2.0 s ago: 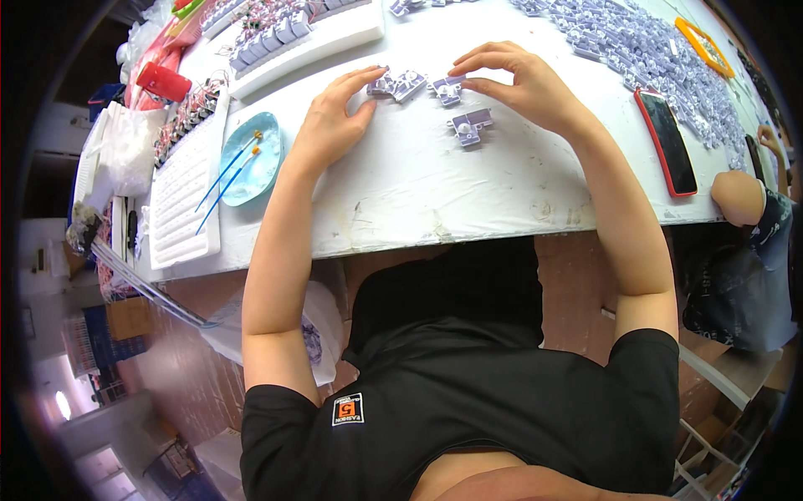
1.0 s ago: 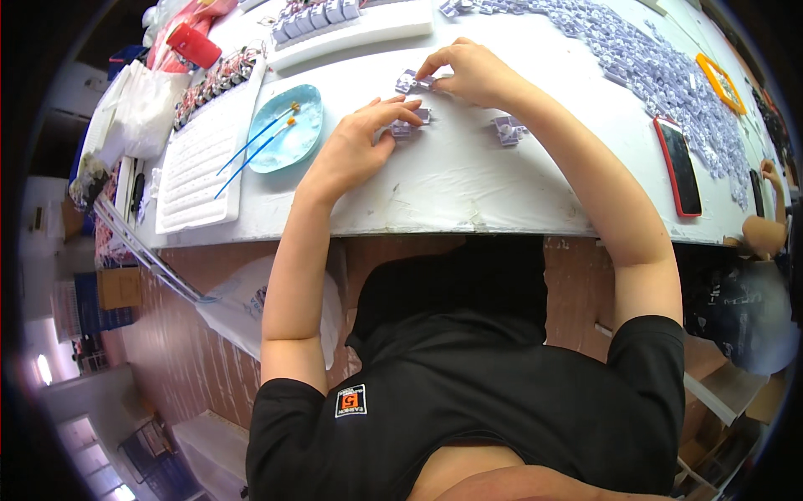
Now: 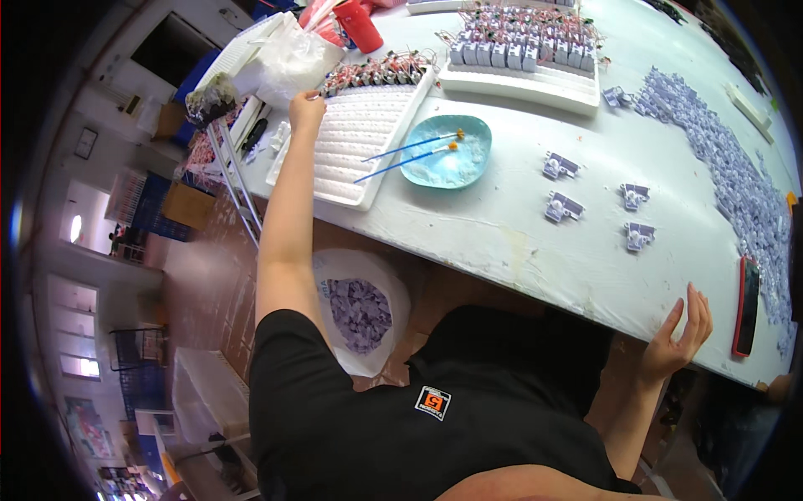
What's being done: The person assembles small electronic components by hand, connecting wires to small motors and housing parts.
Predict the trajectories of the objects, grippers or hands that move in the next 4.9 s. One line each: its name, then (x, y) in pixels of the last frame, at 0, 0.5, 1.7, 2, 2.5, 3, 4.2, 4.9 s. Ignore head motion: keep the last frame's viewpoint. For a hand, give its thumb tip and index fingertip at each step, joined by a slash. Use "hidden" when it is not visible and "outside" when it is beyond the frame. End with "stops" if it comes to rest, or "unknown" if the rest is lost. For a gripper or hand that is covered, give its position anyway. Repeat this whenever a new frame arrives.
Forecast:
small motor with wires and speaker: hidden hidden (328, 91) (329, 90) (320, 101) (269, 62) hidden (620, 144)
left hand: (322, 98)/(319, 93) (322, 81)/(318, 81) (335, 92)/(326, 96) (336, 89)/(325, 92) (323, 102)/(309, 104) (280, 57)/(268, 51) (634, 55)/(625, 34) (612, 152)/(626, 136)

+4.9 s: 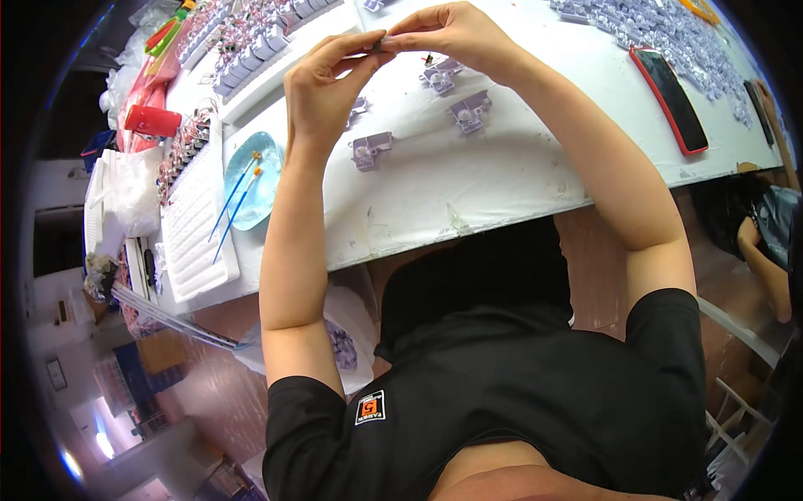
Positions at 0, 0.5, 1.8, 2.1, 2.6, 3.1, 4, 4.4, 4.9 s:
lavender plastic housing: (442, 78) (442, 78) (399, 70) stops
small motor with wires and speaker: (379, 44) (387, 48) (409, 56) (403, 63) stops
small motor with wires and speaker: hidden hidden hidden hidden hidden (171, 183) (172, 183) (151, 207) (253, 106)
left hand: (381, 57)/(382, 32) (378, 61)/(372, 40) (388, 61)/(384, 40) (395, 80)/(377, 49) (145, 209)/(142, 211) (168, 189)/(168, 189) (171, 190)/(169, 188) (142, 211)/(147, 206) (231, 126)/(231, 111)
right hand: (389, 43)/(387, 42) (403, 47)/(391, 40) (425, 56)/(421, 47) (425, 54)/(410, 41) (450, 19)/(431, 6) (464, 13)/(445, 1) (463, 17)/(445, 6) (453, 17)/(436, 5) (348, 54)/(329, 69)

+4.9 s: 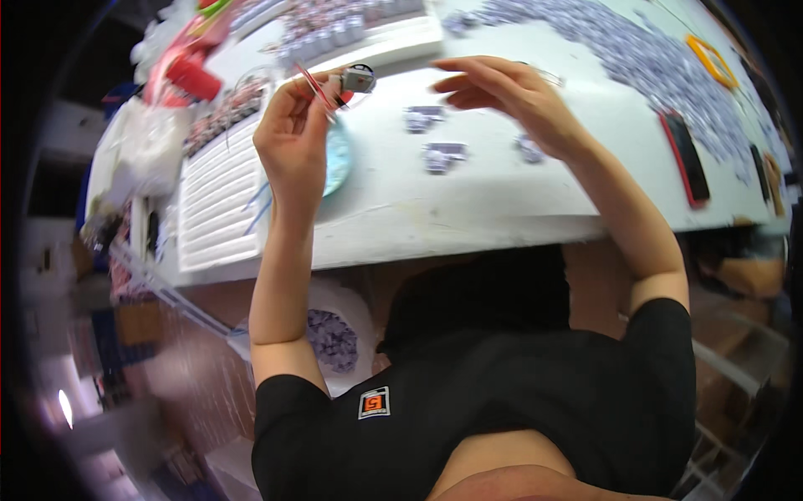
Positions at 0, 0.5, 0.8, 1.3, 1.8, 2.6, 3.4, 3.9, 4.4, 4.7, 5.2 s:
small motor with wires and speaker: (358, 80) (511, 141) (511, 177) (513, 174) (492, 150) (430, 89) (429, 101) (431, 103) (434, 108) (430, 101) (438, 110)
left hand: (329, 92)/(331, 77) (445, 168)/(448, 136) (496, 183)/(491, 156) (497, 196)/(500, 162) (474, 169)/(483, 139) (416, 97)/(412, 84) (415, 113)/(415, 95) (418, 108)/(419, 95) (424, 110)/(428, 97) (414, 110)/(420, 98) (164, 155)/(163, 148)
right hand: (469, 65)/(435, 72) (506, 145)/(488, 118) (501, 189)/(490, 149) (505, 176)/(504, 143) (487, 150)/(484, 130) (448, 98)/(436, 73) (443, 104)/(432, 98) (440, 104)/(435, 93) (442, 106)/(441, 96) (443, 105)/(441, 93) (453, 94)/(450, 86)

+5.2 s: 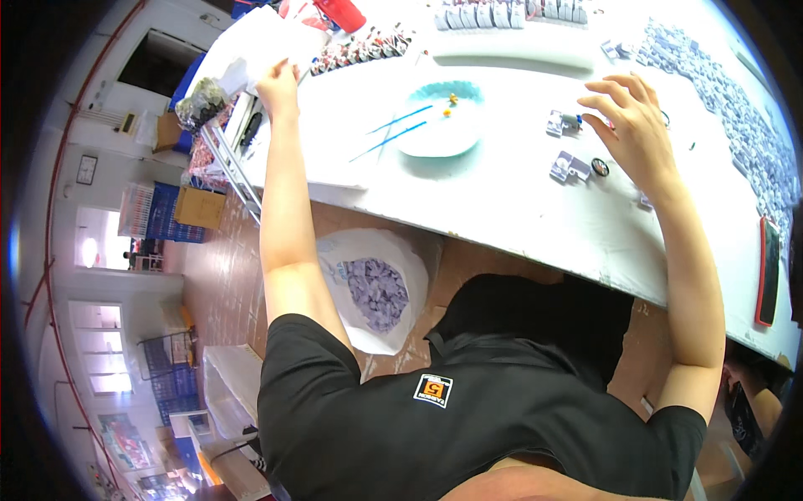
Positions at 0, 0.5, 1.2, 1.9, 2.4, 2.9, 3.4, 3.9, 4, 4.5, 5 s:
lavender plastic housing: (644, 199) (644, 199) (644, 199) (644, 199) (644, 199) (644, 199) (644, 199) (644, 199) (644, 199) (644, 199) (619, 232)
small motor with wires and speaker: hidden (322, 69) (315, 69) (284, 45) (621, 129) (650, 183) (652, 219) (653, 224) (660, 216) (724, 185) (646, 229)
left hand: (289, 64)/(289, 58) (316, 68)/(314, 65) (310, 66)/(310, 67) (271, 46)/(273, 45) (611, 120)/(616, 108) (638, 172)/(640, 167) (638, 223)/(642, 212) (640, 217)/(642, 212) (646, 209)/(647, 200) (639, 210)/(634, 182) (604, 244)/(615, 209)
right hand: (591, 113)/(591, 104) (635, 103)/(632, 93) unknown

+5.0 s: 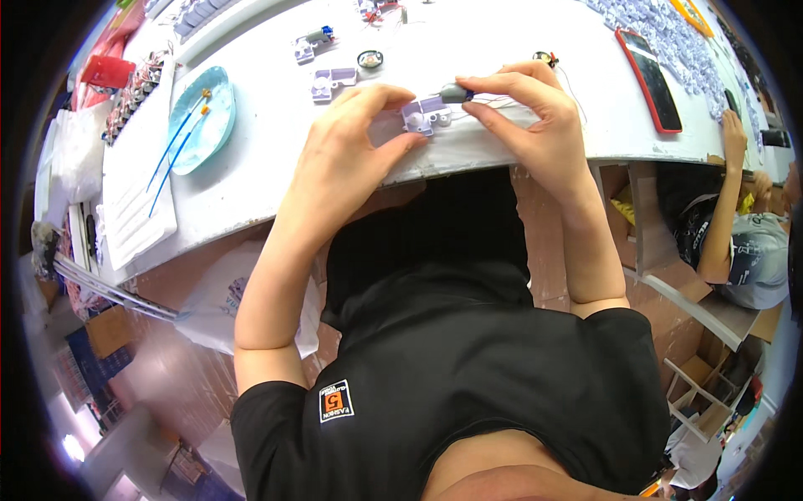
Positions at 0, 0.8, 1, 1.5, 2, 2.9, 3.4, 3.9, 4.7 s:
lavender plastic housing: (424, 115) (400, 133) stops
small motor with wires and speaker: (454, 94) (417, 118) stops
left hand: (415, 137)/(406, 94) (402, 155)/(391, 106) (403, 153)/(393, 104) (398, 154)/(393, 109) (399, 155)/(395, 108) (397, 154)/(394, 111) (389, 153)/(390, 110) stops
right hand: (473, 111)/(464, 79) (438, 123)/(431, 108) (440, 122)/(434, 106) (464, 103)/(455, 79) (454, 150)/(456, 136) (647, 65)/(655, 69) (685, 101)/(691, 106) (585, 56)/(590, 47) (677, 88)/(683, 81)

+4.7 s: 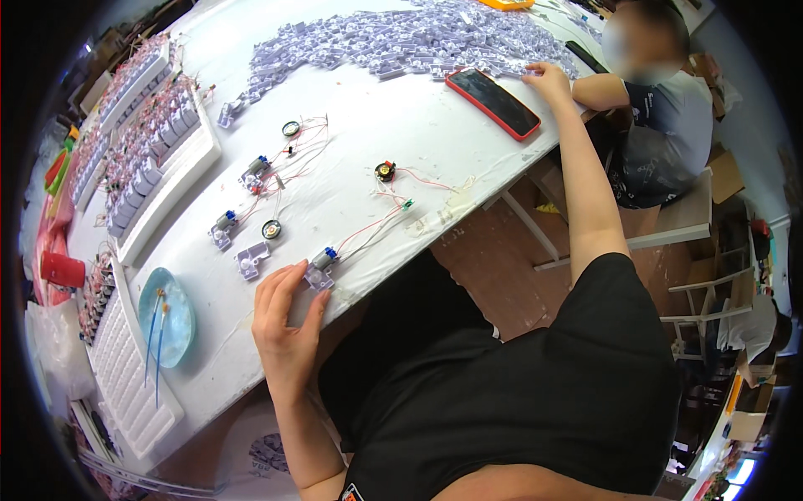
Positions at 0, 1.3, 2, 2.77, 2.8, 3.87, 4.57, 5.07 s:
handful of lavender plastic housings: hidden (522, 74) (294, 92) (288, 88) stops
right hand: (523, 78)/(525, 67) (521, 70)/(534, 73) (291, 88)/(297, 76) (558, 58)/(565, 60) (565, 61)/(571, 62) (556, 74)/(557, 72) (555, 80)/(555, 75) (547, 70)/(548, 67)

